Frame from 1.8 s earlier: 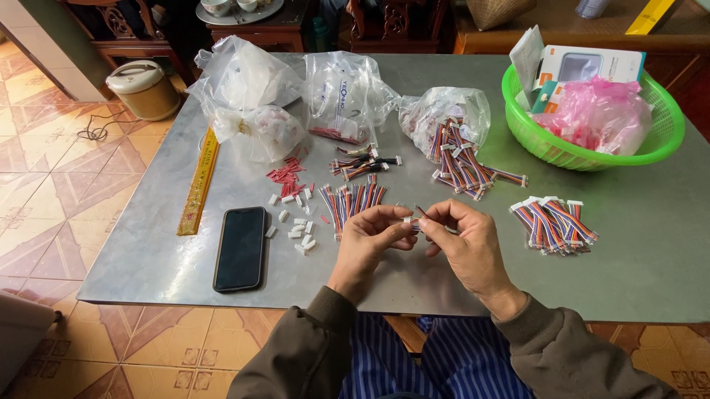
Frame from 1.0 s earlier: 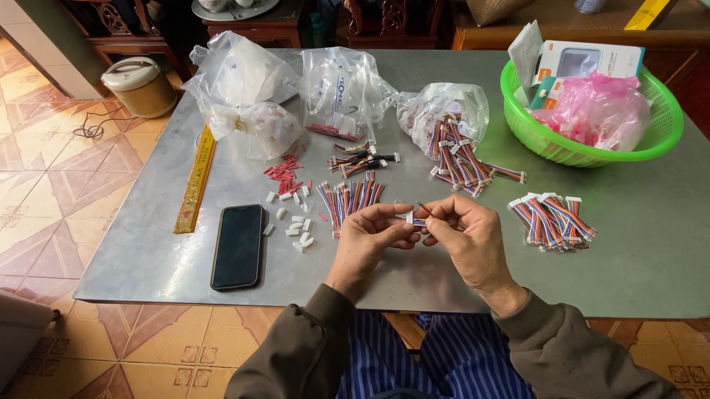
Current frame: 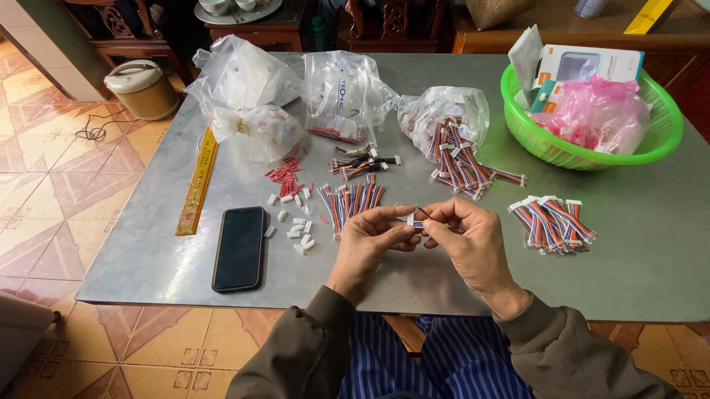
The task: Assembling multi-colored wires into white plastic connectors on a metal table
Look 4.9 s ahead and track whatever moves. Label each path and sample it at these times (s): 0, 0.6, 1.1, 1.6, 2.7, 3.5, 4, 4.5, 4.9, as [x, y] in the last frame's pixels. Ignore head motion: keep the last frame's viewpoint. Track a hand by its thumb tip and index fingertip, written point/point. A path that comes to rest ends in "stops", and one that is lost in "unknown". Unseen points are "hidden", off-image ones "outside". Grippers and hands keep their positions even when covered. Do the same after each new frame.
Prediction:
left hand: [415, 230]/[413, 210] [411, 228]/[409, 208] [408, 227]/[408, 206] [409, 227]/[409, 207] [410, 228]/[410, 209] [408, 227]/[402, 212] [411, 227]/[404, 213] [408, 217]/[406, 213] [406, 218]/[405, 213]
right hand: [427, 224]/[428, 228] [422, 221]/[425, 225] [418, 221]/[421, 226] [420, 221]/[424, 224] [419, 225]/[422, 231] [408, 230]/[410, 231] [412, 224]/[414, 229] stops

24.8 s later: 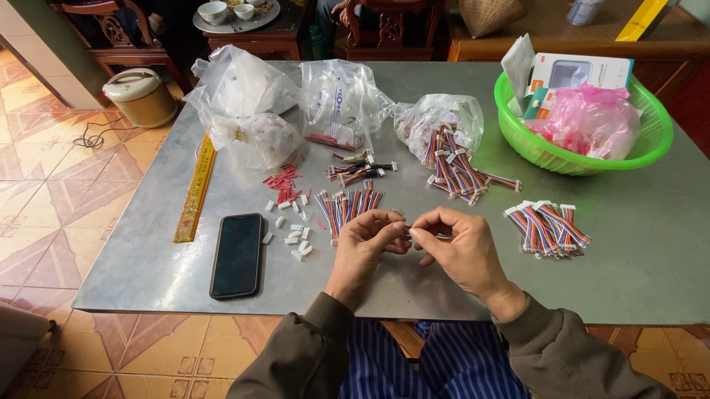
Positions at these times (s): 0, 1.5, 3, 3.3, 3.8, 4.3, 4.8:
left hand: [404, 223]/[405, 219] [410, 234]/[408, 220] stops
right hand: [413, 234]/[412, 233] [422, 224]/[421, 228] stops

